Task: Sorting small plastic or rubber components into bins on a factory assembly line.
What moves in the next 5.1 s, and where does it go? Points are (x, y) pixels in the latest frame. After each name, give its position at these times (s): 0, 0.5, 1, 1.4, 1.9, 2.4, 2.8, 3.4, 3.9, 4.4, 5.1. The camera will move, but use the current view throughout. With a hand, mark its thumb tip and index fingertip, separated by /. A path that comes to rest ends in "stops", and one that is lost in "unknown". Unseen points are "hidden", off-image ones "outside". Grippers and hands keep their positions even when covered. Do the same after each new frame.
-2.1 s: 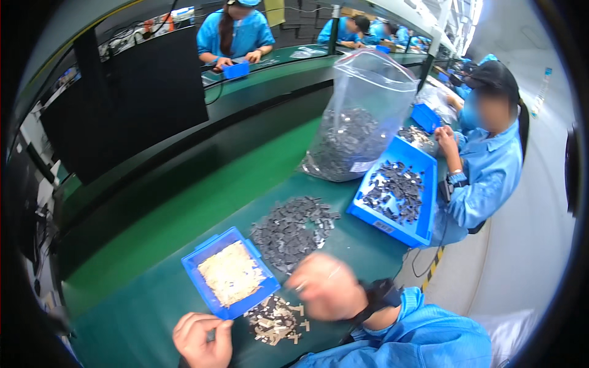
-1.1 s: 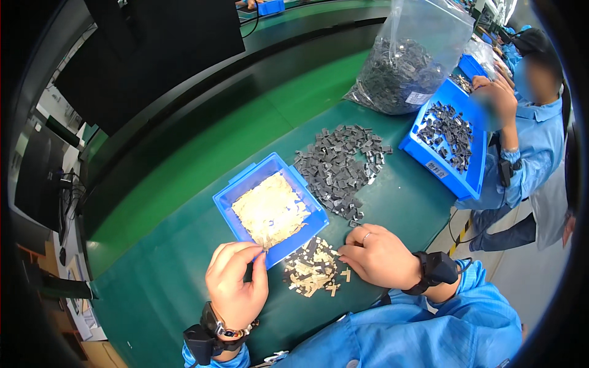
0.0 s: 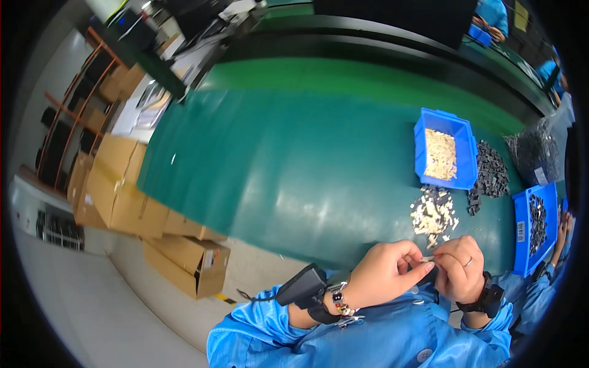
small beige adhesive strip: (427, 259) (414, 290) (455, 178) (452, 151) hidden hidden hidden hidden hidden hidden hidden
left hand: (428, 267)/(420, 264) (413, 295)/(415, 297) (444, 184)/(449, 183) (443, 155)/(444, 155) (438, 165)/(442, 163) (423, 164)/(429, 161) (429, 157)/(431, 155) (423, 156)/(426, 155) stops
right hand: (438, 263)/(438, 259) (427, 295)/(423, 299) (467, 178)/(466, 167) (462, 158)/(462, 145) (447, 174)/(448, 160) (433, 178)/(434, 163) (432, 169)/(435, 159) (429, 164)/(424, 159) (431, 163)/(428, 161) (436, 159)/(436, 157) (430, 169)/(430, 156)

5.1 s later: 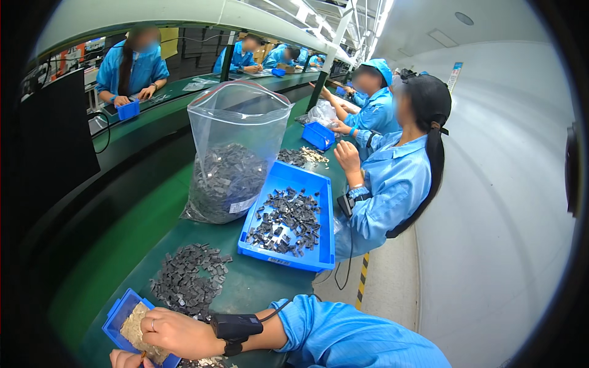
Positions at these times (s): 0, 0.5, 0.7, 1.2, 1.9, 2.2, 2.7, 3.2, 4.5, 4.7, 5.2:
small black plastic piece: hidden hidden hidden hidden hidden hidden hidden hidden (162, 365) (163, 364) (155, 353)
left hand: (142, 359)/(143, 357) (146, 357)/(144, 354) (146, 357)/(144, 354) (147, 357)/(143, 353) (146, 361)/(145, 351) (146, 361)/(145, 351) (148, 359)/(145, 353) (148, 359)/(146, 353) (152, 365)/(161, 365) (156, 365)/(162, 365) (150, 359)/(153, 355)
right hand: (161, 347)/(149, 340) (156, 362)/(147, 356) (158, 362)/(150, 355) (158, 362)/(157, 356) (162, 365)/(156, 356) (161, 362)/(156, 354) (163, 362)/(156, 355) (164, 359)/(158, 351) (173, 362)/(164, 354) (174, 361)/(166, 354) (167, 354)/(161, 348)

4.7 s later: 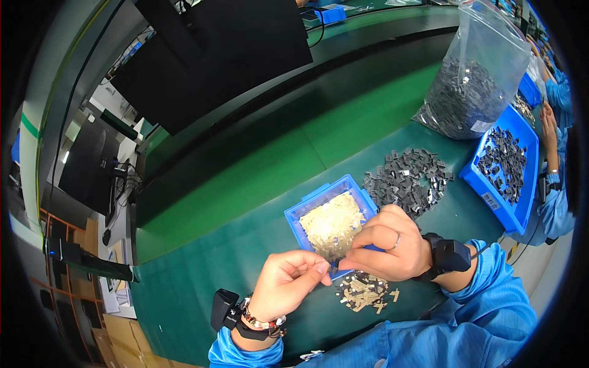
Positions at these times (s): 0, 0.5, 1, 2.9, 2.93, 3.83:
small black plastic piece: (334, 266) (335, 251) (340, 253) hidden hidden (335, 257)
left hand: (324, 264)/(330, 266) (323, 257)/(329, 252) (329, 266)/(335, 256) (316, 303)/(312, 294) (316, 303)/(313, 295) (334, 272)/(338, 265)
right hand: (350, 266)/(352, 256) (348, 256)/(349, 248) (348, 253)/(350, 251) (348, 275)/(336, 264) (348, 276)/(335, 264) (341, 279)/(345, 254)

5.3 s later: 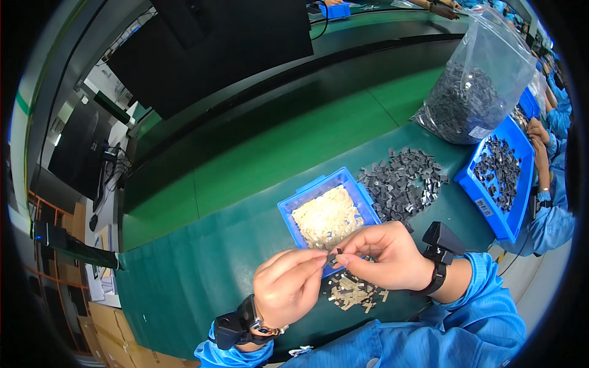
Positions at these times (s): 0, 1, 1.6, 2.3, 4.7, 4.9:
left hand: (317, 264)/(322, 259) (321, 269)/(326, 263) (319, 264)/(318, 260) (242, 202)/(227, 188) unknown
right hand: (341, 261)/(337, 258) (341, 268)/(355, 268) (328, 269)/(324, 255) (499, 222)/(504, 211) (395, 256)/(394, 248) (392, 266)/(389, 258)

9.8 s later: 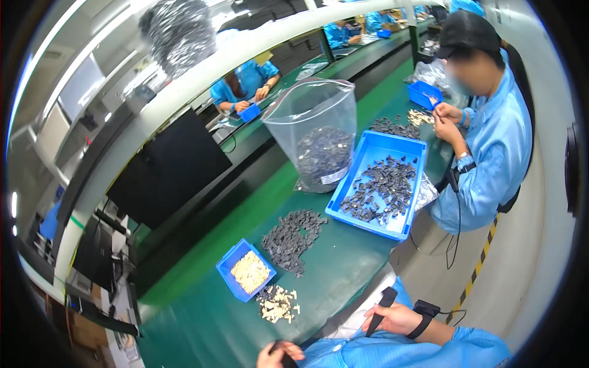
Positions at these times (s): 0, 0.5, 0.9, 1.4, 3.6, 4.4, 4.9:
left hand: (277, 343)/(287, 345) outside outside (238, 346)/(239, 347) (166, 295)/(170, 285) (195, 272)/(201, 266) (193, 277)/(199, 269)
right hand: (375, 308)/(365, 317) (412, 263)/(401, 272) (435, 239)/(424, 242) (417, 214)/(413, 209) unknown

